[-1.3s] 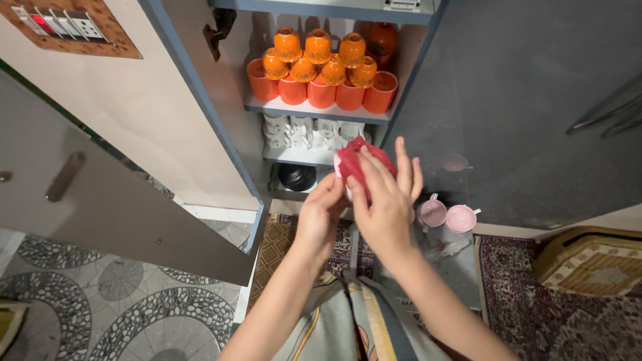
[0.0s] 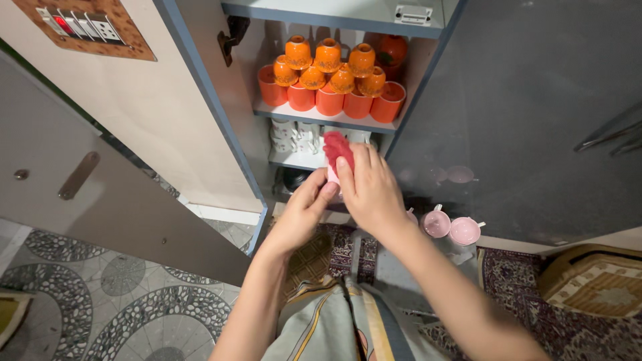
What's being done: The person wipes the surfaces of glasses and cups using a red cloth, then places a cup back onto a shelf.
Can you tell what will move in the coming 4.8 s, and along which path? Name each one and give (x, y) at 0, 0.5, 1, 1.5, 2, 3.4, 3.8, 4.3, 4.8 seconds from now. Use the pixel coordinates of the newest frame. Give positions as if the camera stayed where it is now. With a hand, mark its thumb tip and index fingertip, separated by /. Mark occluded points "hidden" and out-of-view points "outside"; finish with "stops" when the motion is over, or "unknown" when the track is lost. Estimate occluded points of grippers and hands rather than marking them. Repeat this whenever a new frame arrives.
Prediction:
pink patterned teacup: (335, 174) (345, 180) (354, 185) (363, 190) (338, 174) (349, 183) (349, 189) (349, 184) (346, 178)
red cloth: (339, 151) (331, 164) (351, 166) (384, 203) (356, 188) (376, 203) (371, 182) (391, 180) (397, 192)
left hand: (333, 182)/(343, 172) (323, 178)/(331, 162) (341, 189)/(346, 174) (349, 204)/(356, 191) (321, 177)/(334, 163) (340, 192)/(341, 180) (339, 191)/(349, 181) (331, 185)/(346, 176) (333, 188)/(340, 176)
right hand: (342, 163)/(347, 150) (333, 188)/(341, 155) (356, 180)/(366, 155) (379, 169)/(356, 180) (355, 199)/(357, 175) (396, 167)/(369, 187) (354, 195)/(359, 174) (396, 190)/(404, 169) (386, 195)/(402, 182)

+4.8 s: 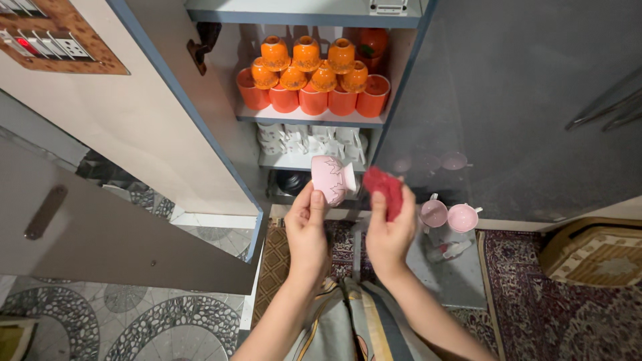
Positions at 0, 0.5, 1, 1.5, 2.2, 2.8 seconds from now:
pink patterned teacup: (331, 179) (334, 185) (339, 176) (353, 172) (362, 229) (359, 213)
red cloth: (383, 190) (386, 202) (375, 213) (391, 192) (400, 222) hidden
left hand: (318, 192)/(325, 177) (310, 186)/(325, 175) (313, 183)/(324, 163) (326, 188)/(340, 186) (348, 233)/(355, 189) (349, 234)/(353, 190)
right hand: (372, 193)/(388, 178) (380, 208)/(389, 192) (365, 205)/(377, 192) (392, 172)/(395, 164) (378, 192)/(368, 193) (366, 176)/(355, 174)

